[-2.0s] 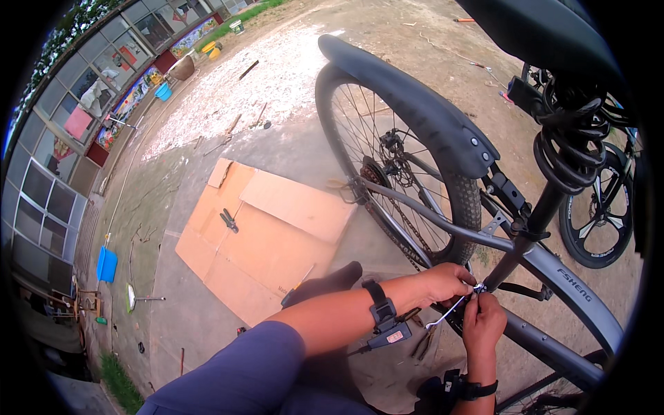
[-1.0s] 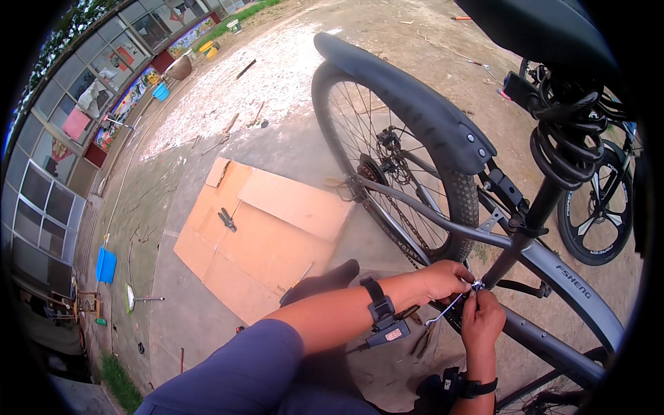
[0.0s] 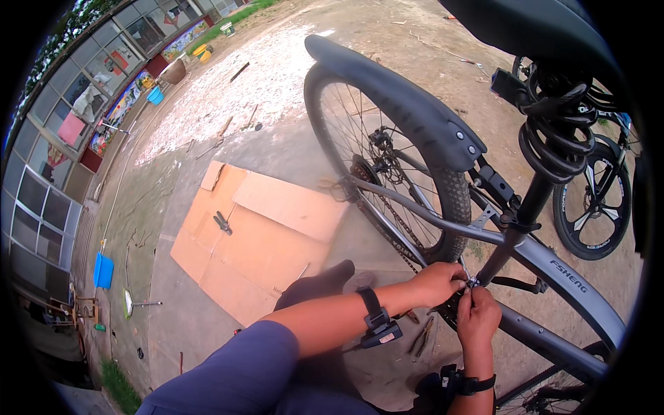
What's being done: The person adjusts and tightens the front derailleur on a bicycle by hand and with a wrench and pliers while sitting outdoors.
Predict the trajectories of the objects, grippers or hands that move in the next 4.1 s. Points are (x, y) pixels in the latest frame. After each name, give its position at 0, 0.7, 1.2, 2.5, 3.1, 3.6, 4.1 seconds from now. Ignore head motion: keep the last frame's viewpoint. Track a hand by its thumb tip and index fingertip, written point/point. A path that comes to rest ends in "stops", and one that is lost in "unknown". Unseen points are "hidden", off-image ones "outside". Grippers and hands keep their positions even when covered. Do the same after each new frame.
silver ring wrench: (444, 301) hidden hidden (443, 302) (420, 297) (428, 303) (430, 304)
left hand: (461, 284)/(461, 278) (460, 284)/(459, 278) (460, 285)/(458, 278) (459, 276)/(461, 269) (452, 270)/(457, 268) (456, 277)/(461, 277) (457, 280)/(463, 281)

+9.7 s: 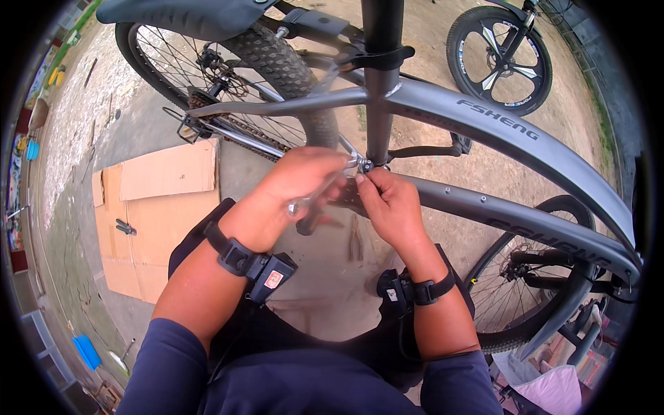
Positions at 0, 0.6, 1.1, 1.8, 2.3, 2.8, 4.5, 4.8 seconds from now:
silver ring wrench: (322, 188) (324, 194) (342, 174) (341, 169) (337, 166) (340, 180) (331, 192) (328, 185)
left hand: (346, 158)/(348, 168) (349, 161)/(353, 164) (351, 176)/(348, 172) (341, 176)/(339, 166) (340, 173)/(340, 166) (360, 168)/(360, 158) (359, 167)/(358, 172) (354, 161)/(356, 158)
right hand: (361, 180)/(367, 187) (359, 180)/(360, 186) (361, 180)/(360, 186) (361, 182)/(359, 189) (387, 183)/(391, 180) (371, 191)/(395, 141) (366, 191)/(381, 149) (373, 184)/(378, 148)

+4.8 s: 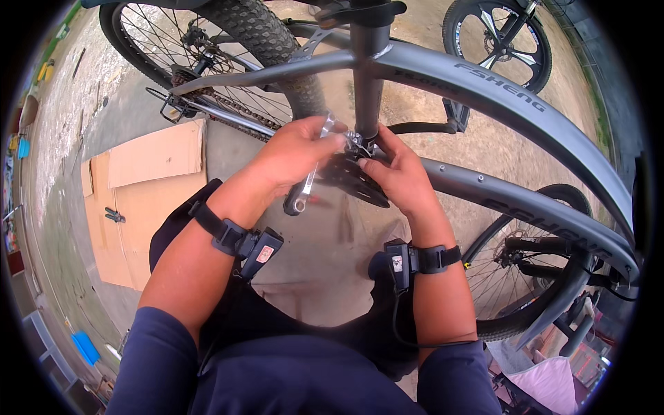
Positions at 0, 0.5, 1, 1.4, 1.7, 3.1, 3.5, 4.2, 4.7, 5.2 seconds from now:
silver ring wrench: (314, 164) (270, 162) (250, 163) (237, 150) (239, 143) (329, 215) (370, 239) (378, 239) (352, 238) (318, 257)
black bicycle pedal with crank: (294, 204) hidden hidden hidden hidden (329, 214) (375, 239) (393, 236) (380, 230) (381, 209)
left hand: (342, 138)/(345, 137) (295, 122)/(302, 118) (270, 116)/(281, 111) (253, 105)/(266, 100) (257, 105)/(267, 104) (331, 225)/(324, 224) (376, 247)/(366, 245) (396, 255)/(389, 247) (378, 243)/(368, 244) (333, 274)/(330, 258)
right hand: (363, 163)/(369, 127) (370, 175)/(384, 154) (367, 175)/(375, 163) (371, 182)/(381, 169) (373, 186)/(384, 176) (448, 205)/(458, 187) (498, 226)/(496, 203) (512, 216)/(503, 197) (452, 223)/(456, 190) (372, 252)/(417, 180)

